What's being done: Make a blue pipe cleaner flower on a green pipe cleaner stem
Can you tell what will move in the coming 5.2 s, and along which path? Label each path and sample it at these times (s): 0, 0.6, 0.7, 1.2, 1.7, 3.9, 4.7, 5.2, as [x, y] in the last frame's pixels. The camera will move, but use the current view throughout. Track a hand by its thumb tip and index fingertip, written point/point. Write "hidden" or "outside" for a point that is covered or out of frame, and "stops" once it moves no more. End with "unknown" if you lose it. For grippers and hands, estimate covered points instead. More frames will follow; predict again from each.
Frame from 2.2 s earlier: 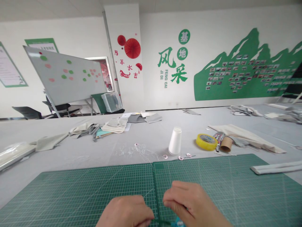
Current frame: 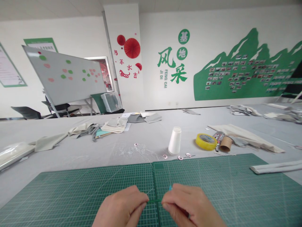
blue pipe cleaner flower with green stem: hidden [160, 178] [160, 177] [177, 216] hidden [161, 198] [166, 187] [162, 194]
right hand: [165, 202]/[165, 216] [163, 206]/[160, 219] [162, 205]/[160, 219] [163, 197]/[165, 209] [165, 197]/[167, 211] [167, 204]/[166, 218] [164, 196]/[167, 214] [165, 198]/[164, 207]

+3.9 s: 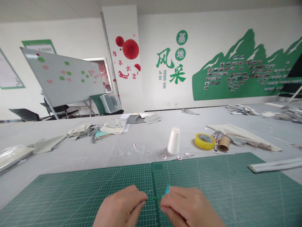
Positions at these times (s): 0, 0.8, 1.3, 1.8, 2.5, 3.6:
blue pipe cleaner flower with green stem: [159, 198] [164, 187] [161, 194] [158, 201] [162, 185] [156, 202]
left hand: [140, 199]/[146, 208] [142, 196]/[147, 202] unknown
right hand: [165, 204]/[164, 218] [162, 196]/[166, 214] [163, 198]/[163, 207] [165, 199]/[164, 212] [160, 199]/[166, 216] [163, 202]/[162, 215]

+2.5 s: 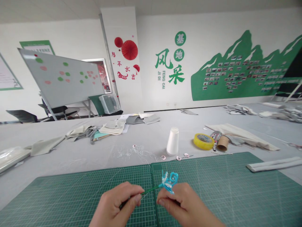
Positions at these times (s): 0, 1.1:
blue pipe cleaner flower with green stem: [161, 185] [155, 203]
left hand: [140, 195]/[146, 198] [138, 202]/[143, 212]

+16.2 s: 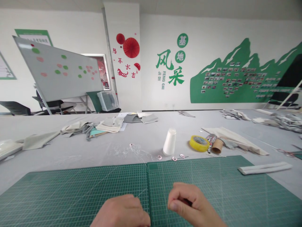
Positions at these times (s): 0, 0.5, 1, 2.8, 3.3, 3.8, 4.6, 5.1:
blue pipe cleaner flower with green stem: hidden [161, 202] [158, 182] hidden [158, 196] [156, 188] hidden hidden
right hand: [168, 203]/[173, 216] [169, 208]/[168, 219] [165, 208]/[162, 222] [170, 204]/[172, 217] unknown

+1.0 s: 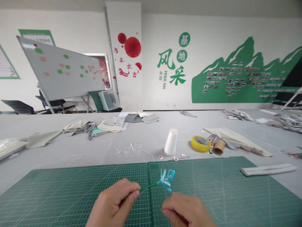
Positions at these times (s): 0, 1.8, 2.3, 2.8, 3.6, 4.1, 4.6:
blue pipe cleaner flower with green stem: [159, 182] hidden [160, 196] [158, 188] hidden hidden [166, 225]
right hand: [166, 209]/[164, 222] [172, 204]/[173, 218] unknown

